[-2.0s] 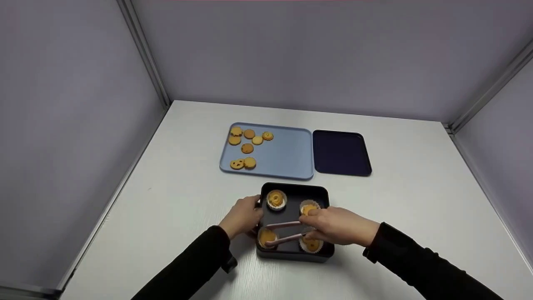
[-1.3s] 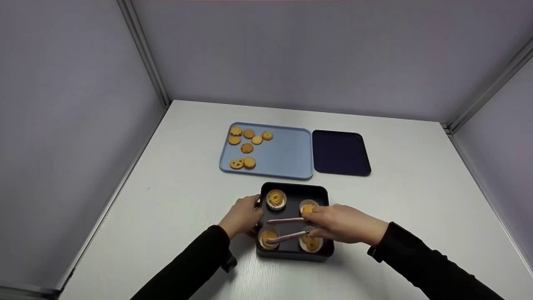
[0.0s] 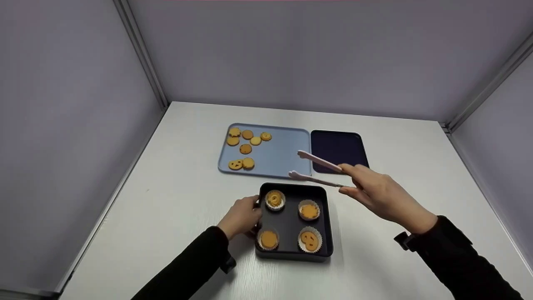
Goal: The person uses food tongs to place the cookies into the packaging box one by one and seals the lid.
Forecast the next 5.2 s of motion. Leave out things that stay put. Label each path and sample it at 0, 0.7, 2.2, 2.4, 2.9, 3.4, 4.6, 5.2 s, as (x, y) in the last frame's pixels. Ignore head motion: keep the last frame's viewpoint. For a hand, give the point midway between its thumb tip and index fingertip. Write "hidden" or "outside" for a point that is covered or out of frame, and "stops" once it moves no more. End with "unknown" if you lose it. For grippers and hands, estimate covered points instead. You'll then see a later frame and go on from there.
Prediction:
pink-tipped food tongs: (335, 176) (355, 165) (373, 198) (374, 203) (370, 209) (368, 211) (371, 221) (371, 221)
right hand: (339, 182) (358, 173) (376, 205) (375, 210) (372, 216) (368, 218) (340, 183) (342, 185)

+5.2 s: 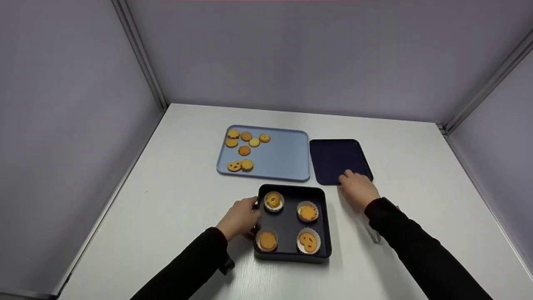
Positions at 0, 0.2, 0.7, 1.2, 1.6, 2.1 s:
dark blue square lid: (341, 162) (341, 164) (343, 158) (349, 154) (357, 148) (354, 136)
right hand: (341, 187) (339, 186) (345, 174) (349, 167) (351, 164) (364, 154)

